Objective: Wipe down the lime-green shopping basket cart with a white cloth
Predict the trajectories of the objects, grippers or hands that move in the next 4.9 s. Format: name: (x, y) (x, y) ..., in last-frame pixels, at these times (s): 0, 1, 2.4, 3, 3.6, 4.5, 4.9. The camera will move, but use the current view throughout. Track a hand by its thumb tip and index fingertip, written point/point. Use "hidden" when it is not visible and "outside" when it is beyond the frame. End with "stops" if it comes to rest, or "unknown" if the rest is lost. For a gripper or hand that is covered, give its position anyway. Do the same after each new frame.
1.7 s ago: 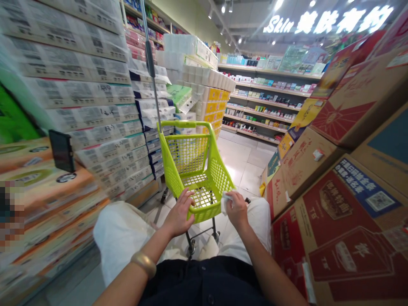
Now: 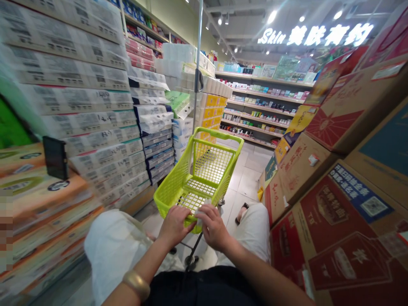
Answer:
white cloth: (200, 218) (216, 190) (211, 204) (214, 196) (217, 186) (205, 202) (211, 195)
left hand: (194, 222)/(191, 219) (193, 225)/(192, 221) (192, 225)/(190, 221) (193, 223)/(191, 219) (192, 222)/(190, 219) (187, 220)/(185, 223) (182, 211)/(183, 209)
right hand: (206, 219)/(195, 214) (217, 194)/(212, 193) (212, 212)/(210, 206) (216, 203)/(214, 198) (220, 193)/(217, 186) (209, 204)/(201, 202) (215, 194)/(208, 187)

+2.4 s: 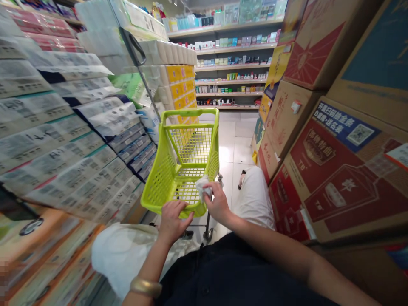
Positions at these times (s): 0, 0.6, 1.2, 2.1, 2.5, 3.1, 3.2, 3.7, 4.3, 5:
white cloth: (203, 186) (205, 178) (206, 166) (197, 187) (202, 177) (211, 159) (200, 176) (216, 150) (218, 148) (224, 147)
left hand: (191, 211)/(189, 209) (192, 209)/(189, 206) (190, 209)/(188, 207) (184, 210)/(184, 212) (176, 203)/(177, 201) (194, 198)/(192, 199) (193, 198)/(192, 200) (193, 199)/(190, 202) (190, 202)/(188, 204) (189, 203)/(186, 203)
right hand: (207, 193)/(203, 188) (209, 184)/(205, 180) (211, 172)/(205, 167) (202, 187)/(193, 188) (205, 175)/(197, 171) (212, 162)/(204, 158) (204, 175)/(195, 172) (218, 154)/(209, 154) (219, 153)/(212, 152) (226, 150)/(222, 146)

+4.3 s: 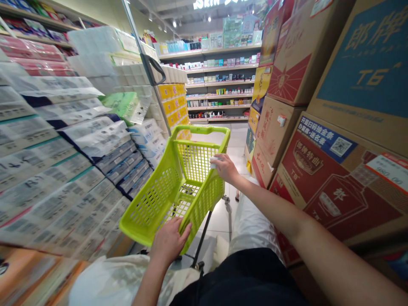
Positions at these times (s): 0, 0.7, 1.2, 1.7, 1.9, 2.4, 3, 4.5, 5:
white cloth: (214, 162) (219, 161) (198, 211) (211, 183) (203, 203) (218, 174) (225, 159) (187, 216) (201, 199)
right hand: (215, 167)/(208, 167) (221, 164)/(217, 160) (201, 208)/(196, 204) (211, 184)/(208, 181) (204, 200)/(198, 199) (218, 173)/(215, 170) (226, 162)/(217, 158) (191, 213)/(179, 213) (206, 200)/(195, 194)

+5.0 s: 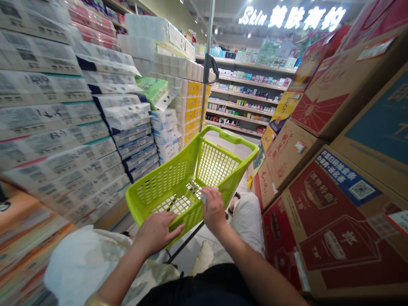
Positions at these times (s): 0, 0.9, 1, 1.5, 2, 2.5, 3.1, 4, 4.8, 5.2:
lime-green shopping basket cart: (193, 184) (191, 184) (190, 184) (188, 183) (187, 175) (185, 173) (183, 174) (174, 177) (178, 177) (182, 176)
white cloth: (204, 198) (196, 199) (211, 188) (251, 157) (237, 167) (232, 178) (232, 177) (214, 178) (223, 187) (223, 165)
left hand: (182, 225)/(177, 223) (176, 223)/(173, 224) (173, 221)/(171, 221) (162, 212)/(159, 211) (185, 195)/(188, 176) (214, 189)/(215, 175) (214, 190)/(215, 177) (212, 194)/(211, 181) (199, 197)/(199, 193) (184, 184)/(186, 187)
right hand: (208, 201)/(199, 192) (200, 201)/(190, 198) (213, 189)/(204, 187) (253, 158)/(245, 157) (240, 169)/(233, 165) (235, 179)/(226, 173) (237, 179)/(228, 173) (216, 180)/(215, 182) (228, 187)/(217, 184) (226, 164)/(217, 159)

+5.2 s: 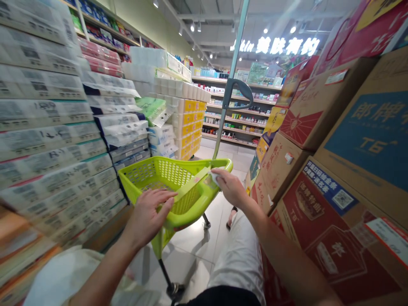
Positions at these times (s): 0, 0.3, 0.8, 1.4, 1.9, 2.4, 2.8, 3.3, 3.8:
lime-green shopping basket cart: (175, 190) (173, 186) (171, 187) (171, 187) (172, 190) (170, 193) (167, 195) (168, 193) (168, 188)
white cloth: (215, 178) (207, 178) (192, 183) (192, 185) (211, 179) (221, 179) (210, 190) (206, 195) (219, 173)
left hand: (175, 198)/(179, 201) (187, 202)/(177, 208) (177, 203)/(169, 210) (171, 204)/(165, 211) (164, 206)/(157, 213) unknown
right hand: (218, 178)/(209, 172) (207, 177)/(199, 173) (193, 181)/(187, 179) (193, 185)/(185, 181) (213, 174)/(208, 174) (224, 176)/(218, 178) (213, 186)/(208, 187) (208, 203)/(202, 192) (219, 169)/(217, 166)

